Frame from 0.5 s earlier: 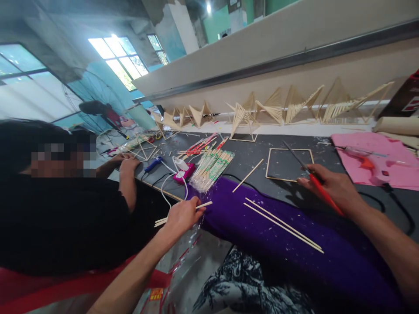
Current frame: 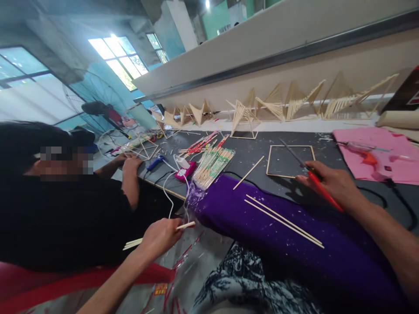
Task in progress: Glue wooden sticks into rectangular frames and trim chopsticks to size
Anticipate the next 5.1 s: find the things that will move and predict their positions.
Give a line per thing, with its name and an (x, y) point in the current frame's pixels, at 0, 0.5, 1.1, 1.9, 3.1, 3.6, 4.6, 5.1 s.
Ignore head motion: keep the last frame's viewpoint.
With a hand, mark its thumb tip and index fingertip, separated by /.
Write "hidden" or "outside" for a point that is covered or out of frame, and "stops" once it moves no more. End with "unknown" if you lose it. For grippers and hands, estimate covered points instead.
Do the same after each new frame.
bundle of wooden chopsticks: (159, 235) (155, 248) (205, 181) (237, 147) (238, 161) (219, 137) (240, 159) (240, 160)
single wooden chopstick: (249, 173) (249, 173) (249, 173) (248, 150) hidden hidden hidden hidden
red-handled cutting tool: (311, 175) (312, 175) (309, 174) (315, 168) (332, 157) (320, 165) stops
left hand: (180, 229)/(179, 231) (172, 240)/(174, 245) (222, 180)/(220, 180) (251, 147)/(250, 154) (253, 170)/(252, 171) (233, 131)/(241, 141) (253, 161)/(252, 160) (250, 165)/(249, 165)
right hand: (300, 179)/(303, 168) (299, 179)/(303, 168) (301, 177)/(300, 167) (306, 171)/(306, 162) (320, 160)/(322, 153) (307, 169)/(310, 162) (308, 168)/(310, 161) (310, 167)/(312, 159)

